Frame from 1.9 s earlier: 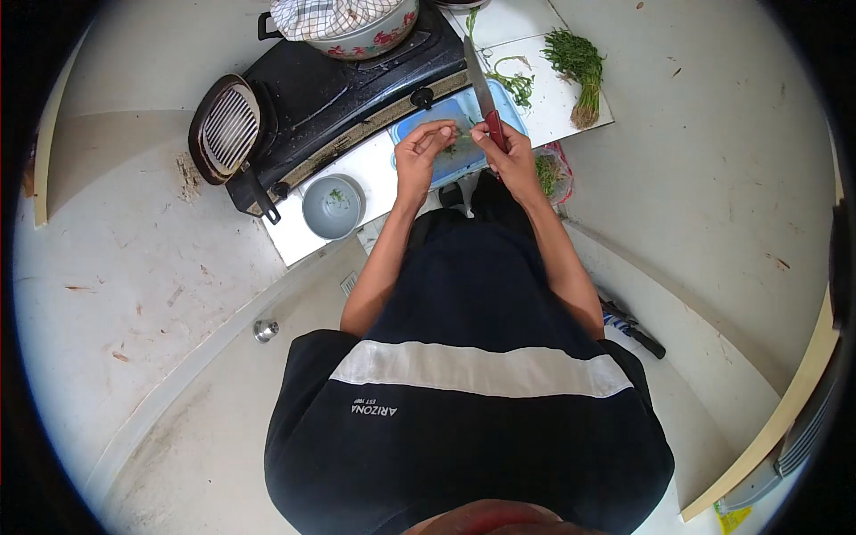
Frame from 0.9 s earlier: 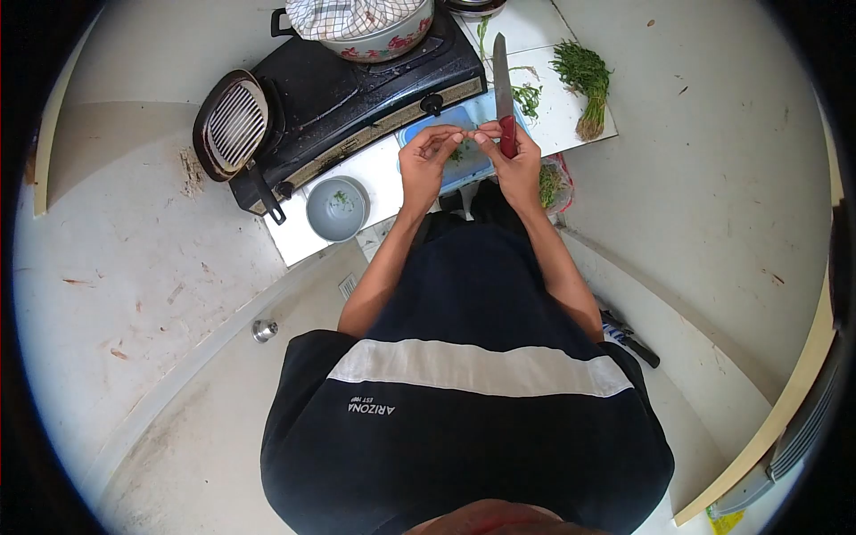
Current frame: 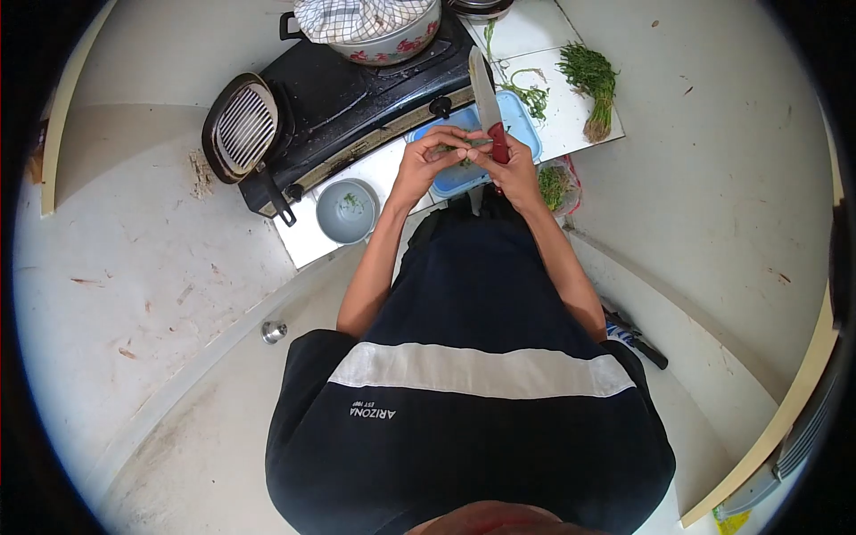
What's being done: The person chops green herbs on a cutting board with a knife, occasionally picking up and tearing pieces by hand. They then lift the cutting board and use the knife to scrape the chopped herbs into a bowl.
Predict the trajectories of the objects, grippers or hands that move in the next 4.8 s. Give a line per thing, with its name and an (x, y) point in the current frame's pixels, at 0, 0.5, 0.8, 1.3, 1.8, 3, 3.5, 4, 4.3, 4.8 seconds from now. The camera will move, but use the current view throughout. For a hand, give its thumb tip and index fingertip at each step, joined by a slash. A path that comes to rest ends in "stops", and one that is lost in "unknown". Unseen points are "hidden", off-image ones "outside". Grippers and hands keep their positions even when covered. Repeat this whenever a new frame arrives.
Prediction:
red-handled kitchen knife: (490, 111) (488, 91) (478, 103) (490, 103) (451, 137) (468, 175) stops
small green herb sprig: (468, 151) (464, 135) (471, 144) (471, 152) (454, 172) (439, 167) stops
left hand: (463, 155)/(467, 145) (453, 139)/(451, 126) (467, 148)/(457, 122) (462, 160)/(466, 157) (451, 176)/(452, 171) (443, 172)/(441, 169) stops
right hand: (469, 152)/(471, 140) (477, 126)/(474, 126) (476, 143)/(470, 140) (487, 140)/(486, 140) (455, 168)/(455, 166) (482, 188)/(489, 182) (478, 189)/(487, 183) (476, 191)/(486, 189) stops

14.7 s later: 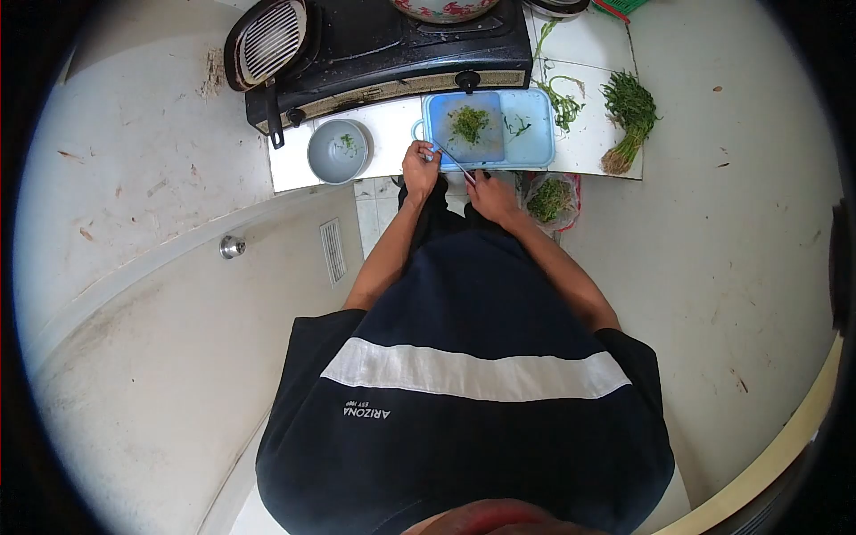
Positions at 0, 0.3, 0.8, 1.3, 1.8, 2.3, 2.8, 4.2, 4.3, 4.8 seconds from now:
red-handled kitchen knife: (461, 169) (459, 166) (466, 164) (459, 167) (466, 165) (458, 168) (477, 154) (479, 149) (478, 152) (520, 167)
left hand: (438, 152)/(430, 147) (438, 152)/(429, 148) (441, 152)/(429, 151) (439, 152)/(429, 152) (439, 153)/(429, 153) (438, 153)/(428, 152) (444, 149)/(438, 136) (453, 161)/(454, 120) (449, 156)/(443, 116) (486, 142)/(489, 132)
right hand: (468, 186)/(479, 178) (466, 184)/(478, 177) (475, 185)/(485, 178) (466, 183)/(478, 175) (473, 183)/(484, 177) (465, 184)/(477, 179) (483, 171)/(494, 169) (485, 162)/(481, 174) (484, 167)/(482, 178) (519, 182)/(515, 191)

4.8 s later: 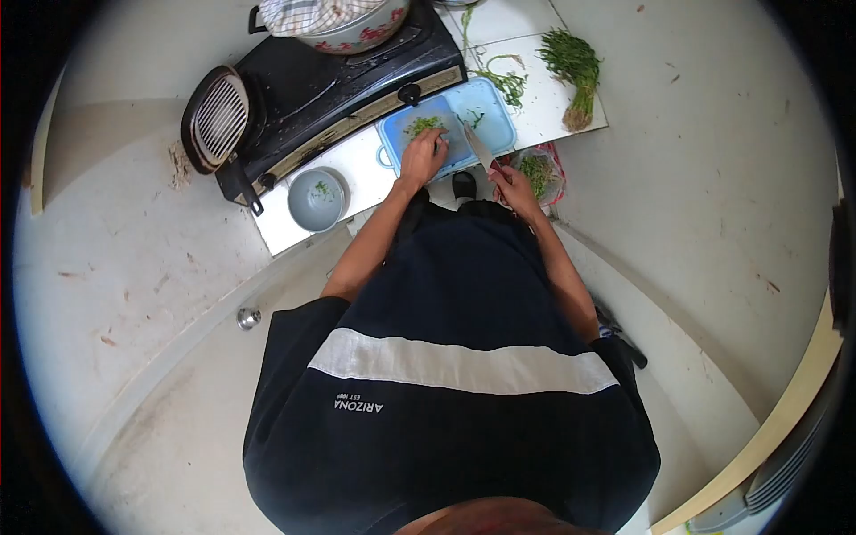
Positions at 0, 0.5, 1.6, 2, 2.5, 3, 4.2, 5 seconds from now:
red-handled kitchen knife: (486, 156) (518, 168) (508, 163) (512, 166) (507, 169) (512, 169) (443, 115) (431, 130)
small green herb sprig: (473, 119) (473, 119) (470, 122) (472, 120) (471, 124) (471, 125) (434, 154) (438, 163)
left hand: (446, 144)/(445, 134) (465, 114)/(473, 107) (471, 134)/(468, 122) (470, 129)/(469, 123) (473, 136)/(467, 125) (470, 133)/(465, 130) (421, 146)/(425, 144) (438, 169)/(433, 163)
right hand: (489, 171)/(489, 181) (519, 185)/(516, 194) (509, 180)/(508, 188) (512, 183)/(512, 190) (510, 185)/(511, 191) (514, 185)/(515, 194) (436, 149)/(444, 138) (439, 158)/(443, 146)

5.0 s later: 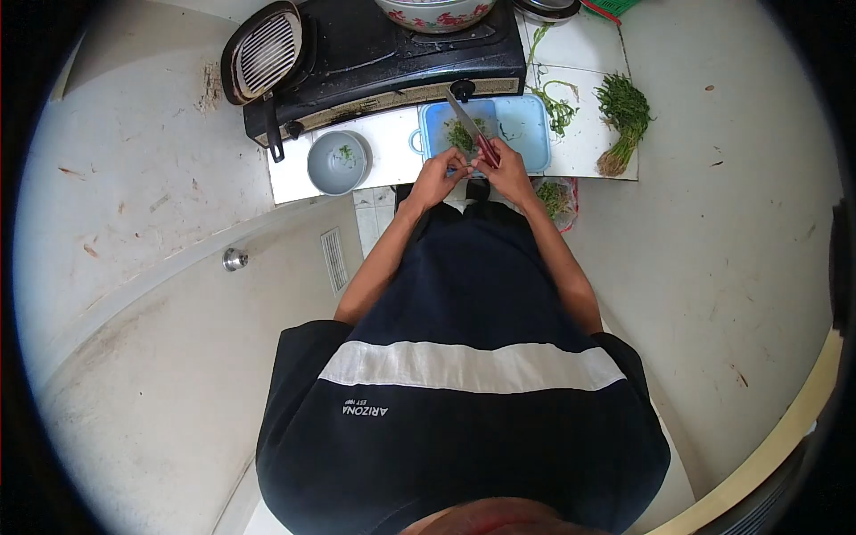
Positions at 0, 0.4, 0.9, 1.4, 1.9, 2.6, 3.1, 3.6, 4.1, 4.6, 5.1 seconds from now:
red-handled kitchen knife: (475, 132) (467, 141) (473, 146) (477, 174) (477, 174) (475, 173) (474, 173) (470, 170) stops
small green herb sprig: (469, 165) (465, 172) (441, 154) stops
left hand: (470, 171)/(466, 164) (462, 174)/(460, 175) (441, 157)/(441, 154) (443, 162)/(444, 158) (447, 159)/(445, 156) (446, 154)/(444, 150) (446, 158)/(445, 156) (446, 158)/(446, 156) (447, 155)/(445, 153) (446, 157)/(445, 156) (443, 163)/(443, 162)
right hand: (474, 161)/(482, 151) (472, 170)/(479, 160) (477, 168)/(487, 163) (484, 190)/(494, 184) (482, 190)/(493, 185) (482, 189)/(494, 185) (482, 191)/(493, 184) (476, 185)/(487, 178) (480, 183)/(491, 176) (470, 182)/(481, 174) (473, 183)/(483, 175)

